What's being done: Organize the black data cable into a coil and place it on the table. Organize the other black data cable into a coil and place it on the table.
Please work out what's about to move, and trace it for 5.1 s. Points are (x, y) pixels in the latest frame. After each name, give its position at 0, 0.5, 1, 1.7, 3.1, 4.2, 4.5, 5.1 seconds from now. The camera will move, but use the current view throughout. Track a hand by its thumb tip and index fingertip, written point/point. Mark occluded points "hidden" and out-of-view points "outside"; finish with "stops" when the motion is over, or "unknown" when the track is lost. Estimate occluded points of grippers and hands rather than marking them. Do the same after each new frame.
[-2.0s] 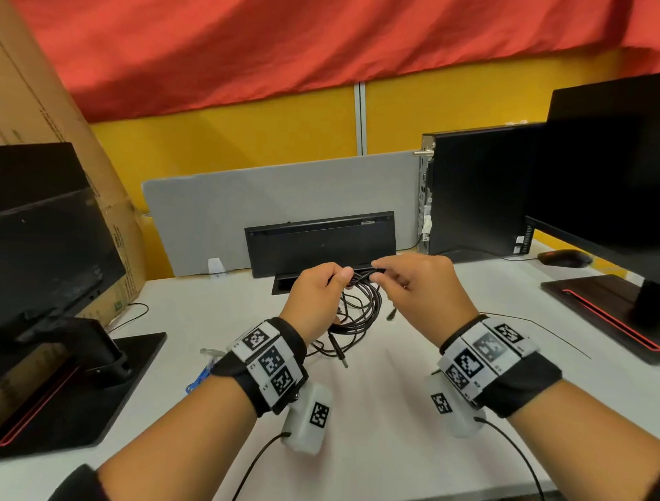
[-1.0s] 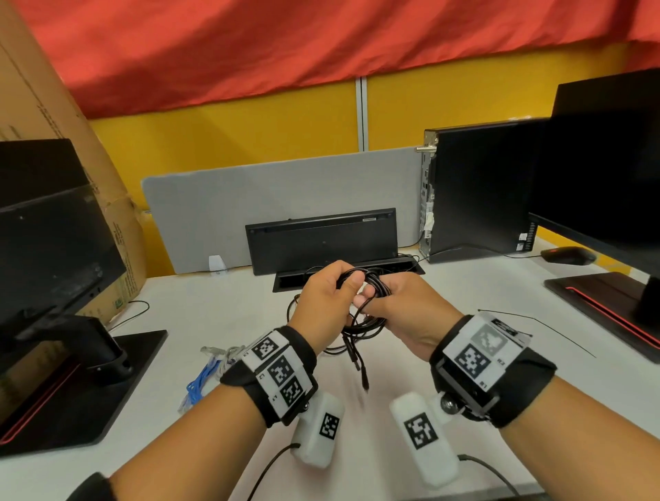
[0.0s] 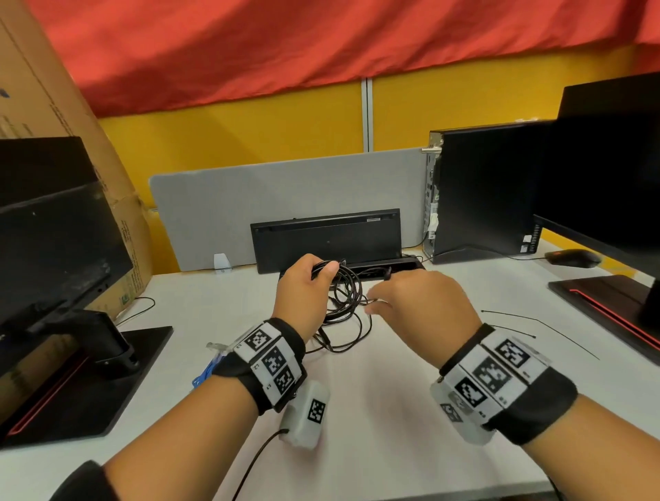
black data cable: (343, 291) (338, 274) (357, 273) (359, 274) (263, 285) (284, 372) (287, 368) (294, 368)
thin black data cable: (349, 339) (349, 339) (349, 339) (349, 339) (349, 339) (349, 339) (349, 339) (309, 276)
left hand: (332, 258)/(333, 271) (312, 244)/(319, 259) (333, 244)/(352, 256) (335, 251)/(347, 262) (250, 288)/(263, 284) (271, 360)/(275, 350) (270, 361)/(277, 351) (302, 267)/(283, 251)
right hand: (361, 297)/(365, 294) (395, 282)/(407, 296) (359, 283)/(346, 279) (353, 282)/(346, 294) (282, 296)/(290, 302) (320, 350)/(317, 347) (319, 357)/(315, 348) (333, 239)/(332, 247)

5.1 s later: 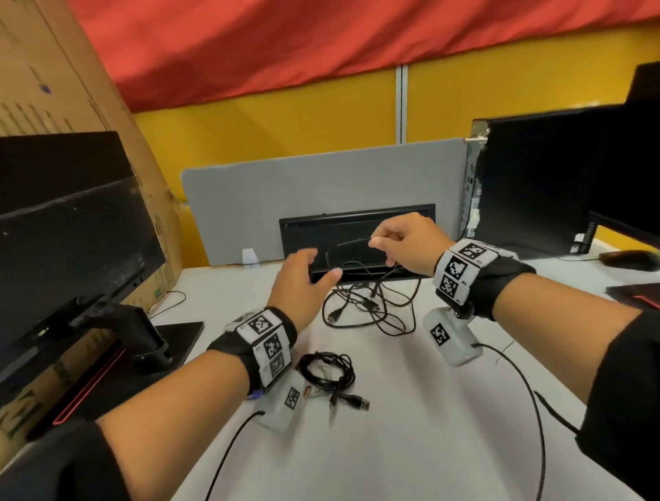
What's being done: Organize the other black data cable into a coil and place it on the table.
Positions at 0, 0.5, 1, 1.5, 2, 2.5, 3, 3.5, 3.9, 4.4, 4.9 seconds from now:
thin black data cable: (376, 289) (412, 195) (427, 227) (447, 188) (466, 206) (420, 189) (442, 189) (399, 211) (421, 203) (432, 205) (449, 224)
left hand: (338, 268)/(317, 251) (347, 211)/(349, 231) (398, 202)/(395, 221) (410, 188)/(403, 211) (356, 177)/(353, 196) (426, 184)/(419, 205) (340, 194)/(335, 215) (356, 190)/(350, 209) (414, 199)/(406, 221) (348, 214)/(343, 233) (361, 256)/(380, 255)
right hand: (372, 238)/(371, 247) (493, 159)/(488, 172) (488, 224)/(473, 210) (481, 182)/(477, 192) (584, 208)/(573, 211) (419, 184)/(413, 191) (553, 170)/(552, 182) (536, 201)/(529, 205) (423, 203)/(416, 210) (511, 188)/(513, 195) (523, 214)/(523, 224)

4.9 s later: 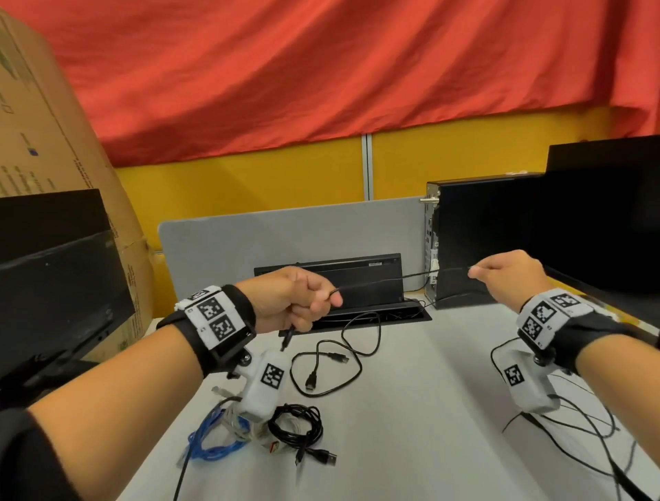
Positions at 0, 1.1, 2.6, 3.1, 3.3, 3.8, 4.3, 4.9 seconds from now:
thin black data cable: (402, 277) (385, 304) (365, 333) (364, 330) (345, 320) (364, 341) (369, 331) (363, 336)
left hand: (323, 307)/(340, 306) (363, 330)/(398, 305) (360, 330)/(389, 316) (371, 305)/(393, 308) (348, 287)/(355, 276) (365, 328)/(390, 318) (376, 304)/(396, 290) (365, 324)/(387, 321)
right hand: (468, 265)/(469, 274) (414, 255)/(408, 281) (373, 300)/(390, 324) (379, 309)/(366, 323) (363, 356)/(365, 385) (373, 310)/(391, 333) (382, 329)/(365, 340) (378, 304)/(393, 328)

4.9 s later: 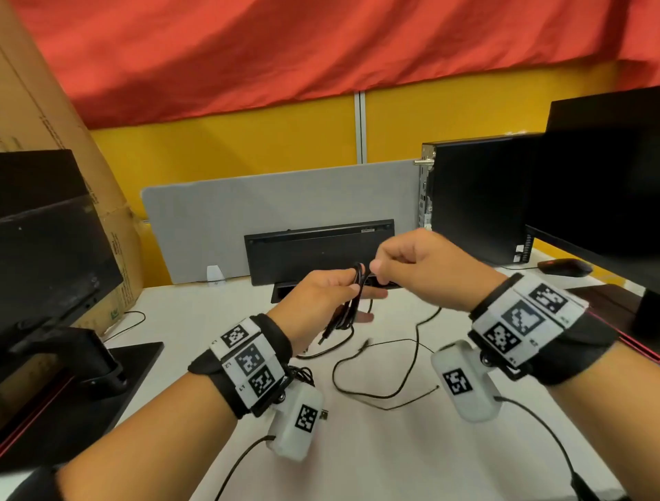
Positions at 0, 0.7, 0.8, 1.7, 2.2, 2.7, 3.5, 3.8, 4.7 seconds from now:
thin black data cable: (354, 296) (357, 288) (355, 283) (340, 288) (366, 299) (361, 293) (357, 305) (358, 293) (341, 294)
left hand: (355, 285)/(378, 282) (361, 264)/(387, 262) (354, 256)/(381, 255) (345, 267)/(359, 268) (369, 282)/(381, 295) (350, 267)/(350, 294) (357, 267)/(342, 289) (353, 255)/(351, 280) (323, 256)/(327, 282)
right hand: (368, 264)/(384, 287) (381, 246)/(375, 266) (379, 252)/(373, 273) (363, 286)/(366, 295) (390, 243)/(375, 240) (359, 297)/(346, 254) (368, 278)/(358, 271) (352, 276)/(362, 270) (384, 254)/(366, 265)

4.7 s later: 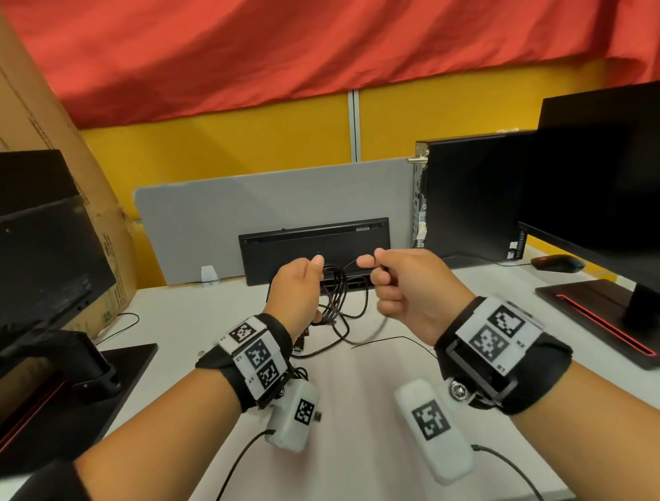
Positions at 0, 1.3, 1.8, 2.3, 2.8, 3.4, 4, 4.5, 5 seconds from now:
thin black data cable: (335, 292) (349, 282) (331, 277) (312, 278) (332, 273) (335, 277) (342, 274) (342, 272) (343, 281)
left hand: (316, 254)/(321, 281) (322, 243)/(337, 268) (302, 240)/(316, 263) (277, 253)/(292, 268) (294, 253)/(312, 266) (301, 262)/(322, 274) (312, 245)/(329, 265) (334, 253)/(345, 277) (337, 251)/(345, 276)
right hand: (377, 252)/(359, 263) (353, 273)/(343, 259) (354, 295)/(352, 286) (381, 283)/(362, 287) (351, 293)/(345, 302) (339, 290)/(347, 309) (345, 292)/(338, 251) (333, 285)/(342, 299) (342, 298)/(336, 306)

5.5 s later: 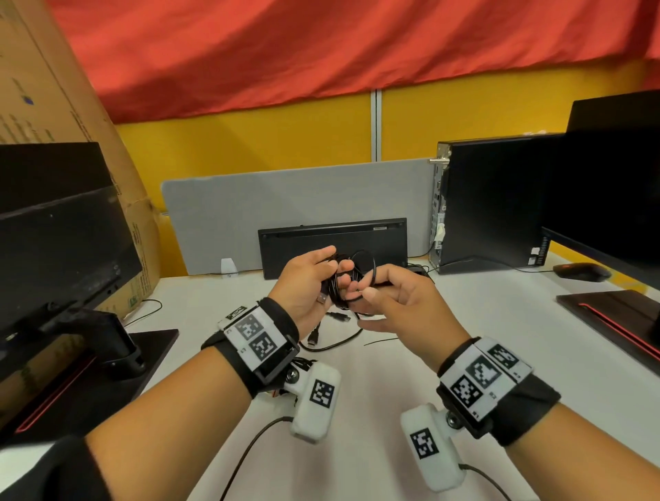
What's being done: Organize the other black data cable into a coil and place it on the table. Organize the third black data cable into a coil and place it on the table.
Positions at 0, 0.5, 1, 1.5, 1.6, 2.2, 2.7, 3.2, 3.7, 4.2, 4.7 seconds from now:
thin black data cable: (350, 280) (355, 296) (363, 306) (360, 308) (357, 307) (335, 304) (314, 301) (312, 322) (322, 367) (330, 383) (330, 383)
left hand: (331, 264)/(337, 248) (369, 280)/(374, 274) (358, 265)/(361, 271) (359, 261)/(360, 285) (353, 260)/(357, 287) (328, 266)/(329, 288) (299, 263)/(304, 284) (304, 302)/(312, 309) (315, 356)/(313, 346) (330, 331)/(323, 334) (335, 345)/(328, 336)
right hand: (365, 291)/(357, 291) (361, 275)/(354, 271) (364, 267)/(358, 255) (367, 285)/(359, 288) (349, 295)/(361, 293) (355, 263)/(335, 271) (341, 282)/(331, 298) (330, 316)/(328, 316) (343, 364)/(344, 358) (341, 356)/(352, 366) (407, 321)/(408, 318)

